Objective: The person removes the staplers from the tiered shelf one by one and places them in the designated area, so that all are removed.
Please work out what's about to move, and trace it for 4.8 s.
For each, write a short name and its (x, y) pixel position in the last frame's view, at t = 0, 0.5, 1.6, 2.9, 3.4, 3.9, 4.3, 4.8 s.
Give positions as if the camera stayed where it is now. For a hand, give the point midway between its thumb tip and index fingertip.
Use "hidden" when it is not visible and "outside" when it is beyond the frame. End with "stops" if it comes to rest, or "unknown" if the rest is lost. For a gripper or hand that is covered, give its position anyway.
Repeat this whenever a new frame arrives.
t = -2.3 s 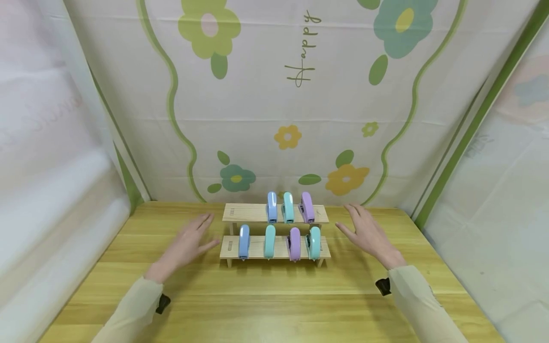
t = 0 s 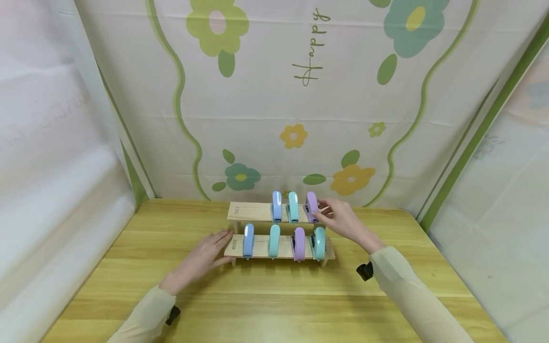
purple mini stapler: (312, 206) (312, 205) (312, 206) (325, 202) (339, 203) (349, 210) (354, 218) (355, 226)
right hand: (315, 209) (311, 210) (312, 211) (327, 204) (342, 207) (352, 215) (356, 222) (358, 230)

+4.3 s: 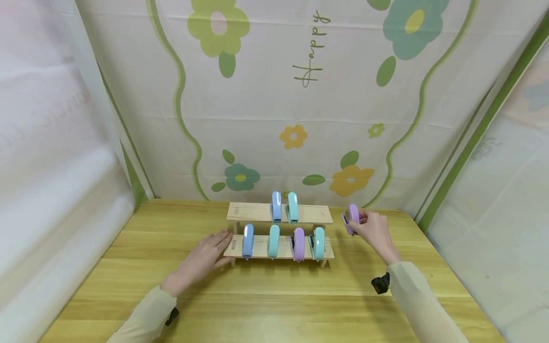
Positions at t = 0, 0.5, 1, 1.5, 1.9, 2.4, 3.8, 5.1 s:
purple mini stapler: (353, 218) (354, 226) (354, 231) stops
right hand: (355, 222) (357, 230) (357, 236) (356, 239) (357, 240) (357, 241) (359, 239) (335, 212)

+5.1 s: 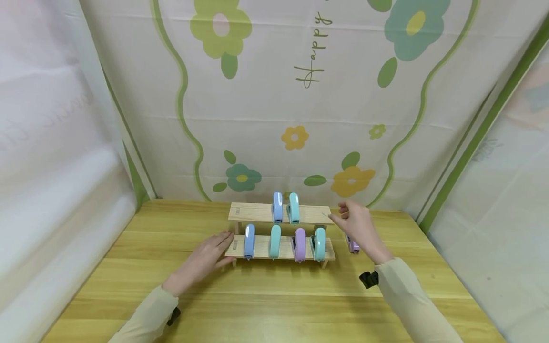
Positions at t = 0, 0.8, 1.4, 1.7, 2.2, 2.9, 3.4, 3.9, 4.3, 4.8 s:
teal mini stapler: (294, 207) (294, 207) (294, 207) (294, 206) (294, 206) (294, 206) (295, 206) (298, 206) (305, 205) (319, 205)
right hand: (336, 213) (307, 211) (296, 212) (293, 212) (292, 218) (293, 218) (297, 217) (302, 216) (308, 213) (322, 210)

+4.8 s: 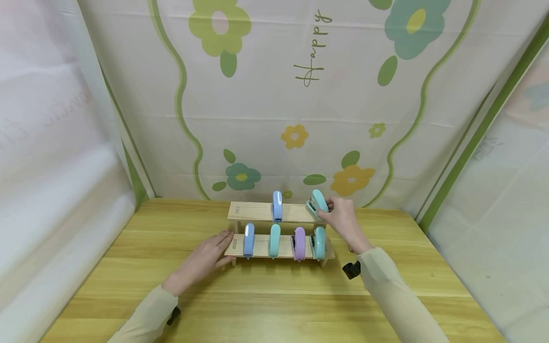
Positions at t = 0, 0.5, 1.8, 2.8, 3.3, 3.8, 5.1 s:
teal mini stapler: (318, 204) (338, 203) (371, 218) (377, 231) (376, 233) (376, 235) (376, 238)
right hand: (322, 209) (343, 208) (376, 225) (382, 239) (382, 240) (382, 242) (382, 245)

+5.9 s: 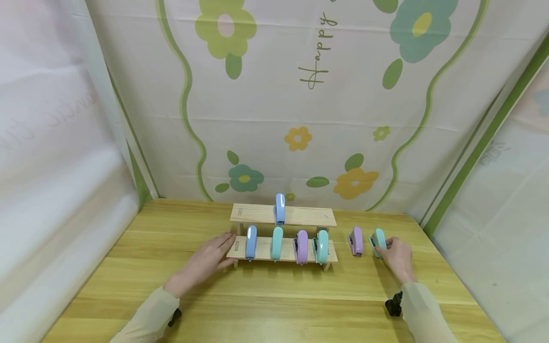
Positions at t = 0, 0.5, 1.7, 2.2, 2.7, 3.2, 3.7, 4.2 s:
right hand: (384, 250) (384, 249) (351, 217) (323, 213) (301, 215) (287, 215) (281, 214) (278, 215)

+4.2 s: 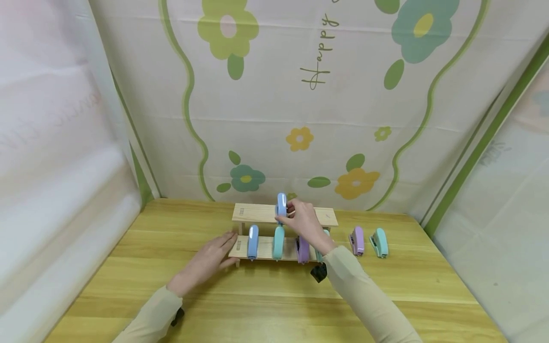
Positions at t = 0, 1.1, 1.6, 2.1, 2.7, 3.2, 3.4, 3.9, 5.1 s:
blue mini stapler: (281, 207) (284, 207) (286, 206) (293, 204) (310, 203) (324, 204) (330, 204) (349, 206) (386, 218)
right hand: (280, 214) (284, 214) (288, 212) (296, 210) (314, 208) (329, 209) (336, 209) (354, 211) (392, 226)

